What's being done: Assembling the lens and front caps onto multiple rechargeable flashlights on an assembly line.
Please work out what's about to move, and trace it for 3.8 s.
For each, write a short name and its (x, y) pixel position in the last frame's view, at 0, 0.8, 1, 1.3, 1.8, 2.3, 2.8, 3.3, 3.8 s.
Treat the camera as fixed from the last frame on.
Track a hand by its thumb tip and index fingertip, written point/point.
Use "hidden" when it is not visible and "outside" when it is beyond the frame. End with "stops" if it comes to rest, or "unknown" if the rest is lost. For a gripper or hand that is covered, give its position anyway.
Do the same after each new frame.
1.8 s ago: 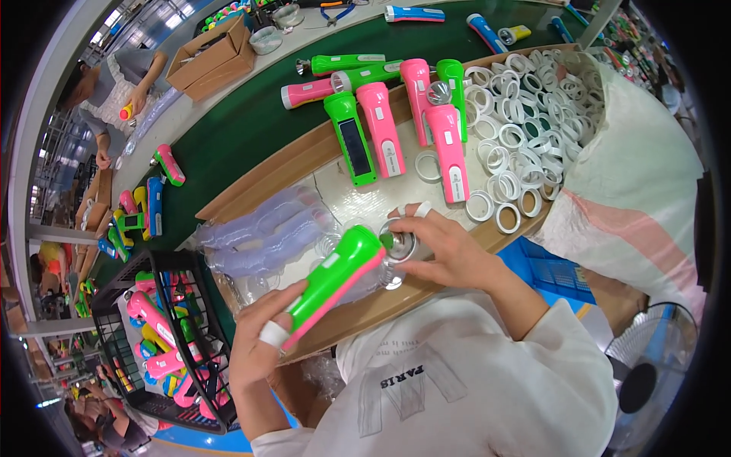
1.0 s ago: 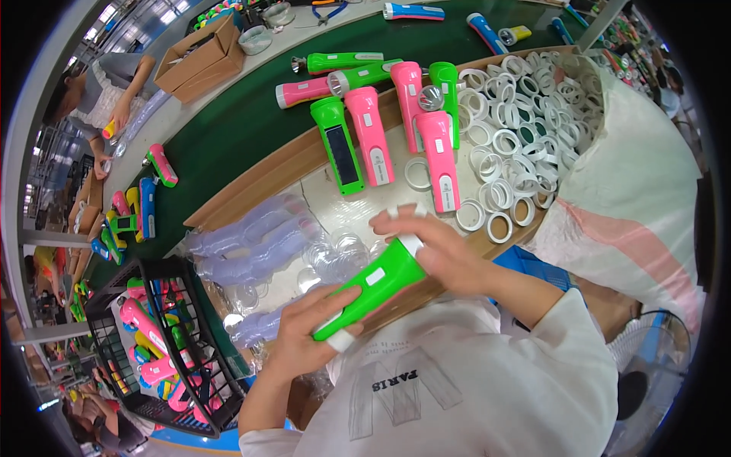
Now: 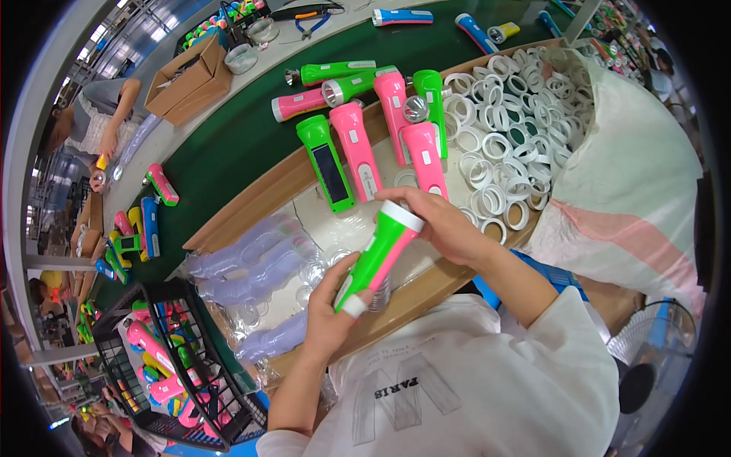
green and pink flashlight: (377, 258) (397, 274) (300, 186) (295, 101) stops
green and pink flashlight: (326, 163) (326, 163) (326, 163) (326, 163) (326, 163) (326, 163) (321, 212) (352, 304) (346, 304)
white ring cap: (402, 216) (409, 229) (299, 138) (251, 104) stops
white ring cap: (466, 219) (466, 219) (466, 219) (463, 221) (415, 240) (394, 237) (410, 225) (388, 241) (403, 278)
clear round lens: hidden hidden hidden hidden (343, 250) (394, 238) (408, 225) (387, 241) hidden
left hand: (365, 290)/(368, 261) (409, 299)/(383, 265) (331, 214)/(298, 186) (338, 227)/(323, 203) (330, 253)/(334, 243) (343, 206)/(327, 187) (311, 247)/(299, 206) (319, 343)/(324, 298) (324, 339)/(327, 295)
right hand: (410, 192)/(380, 202) (386, 219)/(383, 199) (439, 230)/(452, 205) (458, 241)/(465, 231) (414, 263)/(414, 232) (392, 267)/(393, 212) (404, 251)/(412, 195) (391, 267)/(384, 217) (402, 305)/(385, 251)

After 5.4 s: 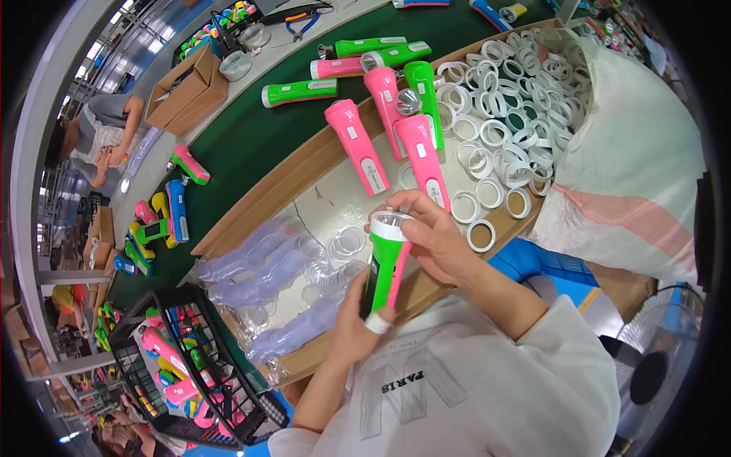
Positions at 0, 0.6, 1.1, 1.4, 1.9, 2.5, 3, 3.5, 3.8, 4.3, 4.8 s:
green and pink flashlight: (384, 270) (413, 325) (393, 265) (294, 179) (328, 82) stops
pink and green flashlight: (358, 145) (358, 145) (358, 145) (358, 145) (358, 145) (358, 145) (329, 222) (362, 289) (336, 293) (328, 285) (383, 306)
white ring cap: (392, 224) (423, 270) (400, 213) (282, 131) (292, 83) stops
white ring cap: (464, 207) (464, 207) (464, 207) (462, 207) (449, 207) (425, 222) (427, 212) (406, 229) (391, 240) (397, 239) (438, 277)
clear round lens: (392, 217) (421, 251) (397, 206) hidden hidden hidden hidden hidden hidden hidden hidden
clear round lens: hidden hidden hidden hidden (349, 236) (423, 221) (427, 212) (405, 229) (390, 240) (397, 240) hidden
left hand: (389, 299)/(375, 265) (404, 367)/(438, 314) (404, 298)/(398, 259) (287, 187)/(306, 183) (348, 242)/(348, 225) (380, 181)/(364, 157) (328, 281)/(330, 264) (328, 353)/(341, 333) (282, 347)/(302, 327) (305, 341)/(299, 296) (360, 341)/(368, 294)
right hand: (404, 222)/(387, 204) (445, 263)/(424, 250) (412, 209)/(399, 195) (449, 220)/(464, 207) (443, 229)/(447, 202) (418, 247)/(423, 193) (419, 238)/(428, 180) (398, 253)/(383, 205) (393, 258)/(372, 214) (400, 267)/(391, 223) (411, 306)/(399, 272)

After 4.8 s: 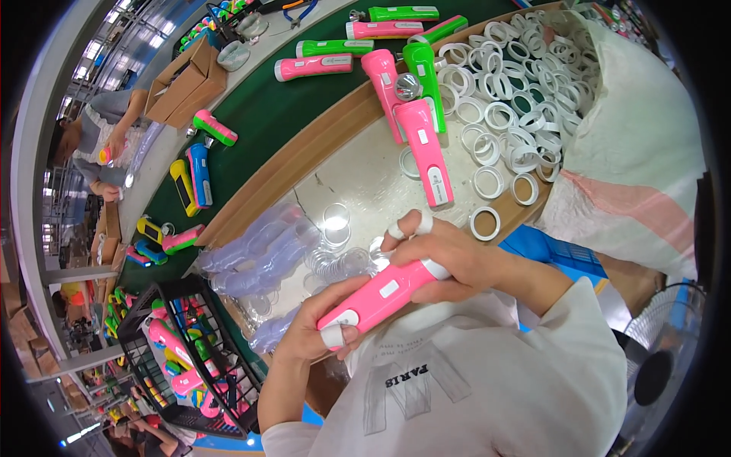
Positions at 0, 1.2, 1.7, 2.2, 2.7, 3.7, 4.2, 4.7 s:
pink and green flashlight: (378, 298) (394, 315) (395, 246) (394, 239) (388, 261) (421, 303) (393, 259) (356, 53)
white ring cap: (435, 267) (459, 299) (433, 265) (411, 237) (393, 215) (425, 239) (398, 201) (332, 44)
clear round lens: hidden hidden hidden hidden (395, 206) (422, 231) hidden hidden
left hand: (357, 333)/(366, 284) (383, 333)/(384, 279) (377, 294)/(375, 247) (382, 274)/(371, 236) (411, 291)/(376, 255) (406, 340)/(444, 292) (397, 285)/(404, 250) (337, 215)/(320, 186)
right hand: (408, 297)/(395, 262) (435, 299)/(412, 273) (415, 196)/(398, 212) (401, 181)/(392, 197) (403, 203)/(386, 200) (436, 231)/(423, 232) (434, 215)/(435, 195) (467, 237)/(479, 226)

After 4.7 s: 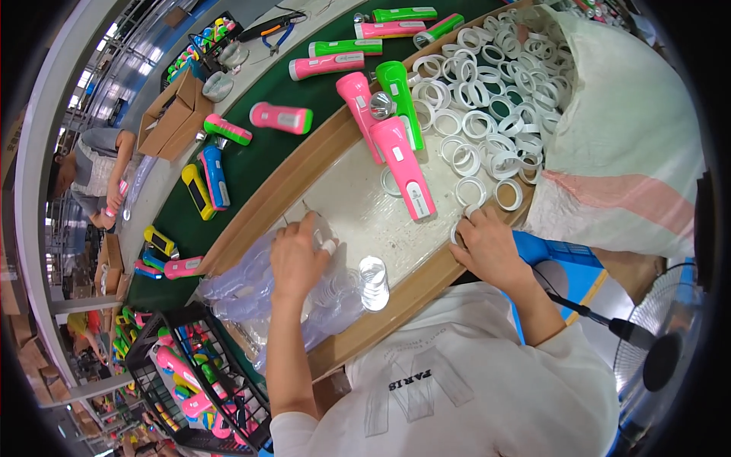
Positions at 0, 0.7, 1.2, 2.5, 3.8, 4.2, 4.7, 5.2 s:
pink and green flashlight: (403, 168) (403, 168) (401, 161) (343, 288) (384, 269) (389, 262) (381, 277) (362, 376)
white ring cap: (461, 233) (429, 223) (452, 210) (393, 229) (410, 243) (409, 228) (403, 240) (394, 237)
clear round lens: hidden (424, 220) (451, 211) (392, 231) hidden hidden hidden hidden
left hand: (328, 237)/(310, 210) (430, 241)/(413, 196) (413, 206)/(413, 168) (339, 321)/(324, 279) (357, 310)/(373, 270) (373, 303)/(377, 261) (369, 319)/(371, 275) (370, 395)/(385, 344)
right hand: (457, 249)/(468, 236) (427, 241)/(426, 201) (470, 198)/(455, 211) (408, 218)/(381, 207) (390, 215)/(373, 241) (396, 210)/(383, 237) (391, 222)/(376, 236) (426, 394)/(407, 379)

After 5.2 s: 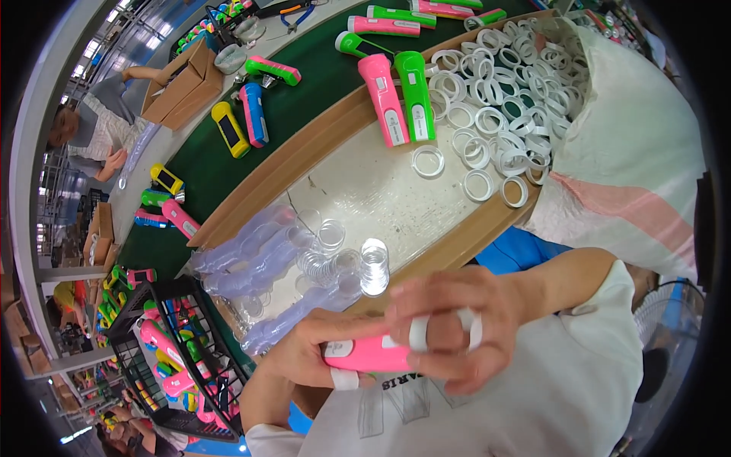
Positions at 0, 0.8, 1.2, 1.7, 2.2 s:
pink and green flashlight: (371, 353) (386, 270) (420, 306) (400, 265) (389, 218)
white ring cap: (405, 217) (392, 208) (426, 239) (403, 210) (402, 154)
clear round lens: hidden (392, 200) (426, 231) (402, 203) hidden
left hand: (369, 380)/(391, 324) (364, 287)/(397, 260) (424, 342)/(450, 299) (415, 292)/(409, 260) (349, 224)/(397, 211)
right hand: (435, 377)/(419, 358) (407, 193)/(374, 189) (443, 233)/(428, 233) (417, 197)/(407, 192) (446, 163)/(408, 145)

